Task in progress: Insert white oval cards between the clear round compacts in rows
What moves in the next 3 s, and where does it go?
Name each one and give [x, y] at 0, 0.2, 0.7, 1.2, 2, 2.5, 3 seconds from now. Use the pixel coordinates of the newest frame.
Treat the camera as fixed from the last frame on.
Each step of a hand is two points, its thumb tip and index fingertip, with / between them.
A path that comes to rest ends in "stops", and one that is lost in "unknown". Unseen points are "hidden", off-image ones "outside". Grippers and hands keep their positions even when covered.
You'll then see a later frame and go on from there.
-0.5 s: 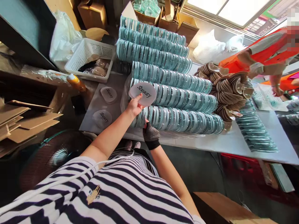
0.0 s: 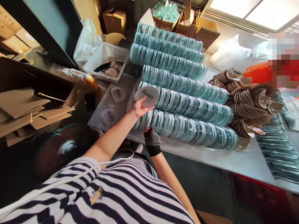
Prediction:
stack of white oval cards: [147, 96] [147, 98] [146, 97] [147, 97] [150, 106] [108, 113] [109, 111]
left hand: [145, 96]/[146, 95] [146, 97]/[147, 97] [148, 99]/[147, 94] [150, 100]/[150, 95] [150, 108]/[150, 105] [110, 111]/[100, 104] [140, 111]/[141, 103]
right hand: [147, 130]/[147, 129] [145, 132]/[144, 132] [146, 124]/[147, 127] [145, 124]/[145, 132] [160, 117]/[168, 110] [155, 145]/[161, 143] [140, 126]/[142, 120]

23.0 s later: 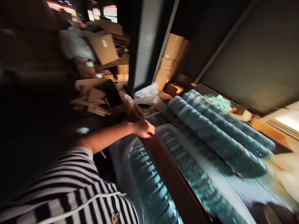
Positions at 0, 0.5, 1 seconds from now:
long brown cardboard strip: [172, 177] [128, 109] [85, 82]
left hand: [151, 138]/[151, 137] [101, 77]/[101, 69] [69, 91]/[70, 85]

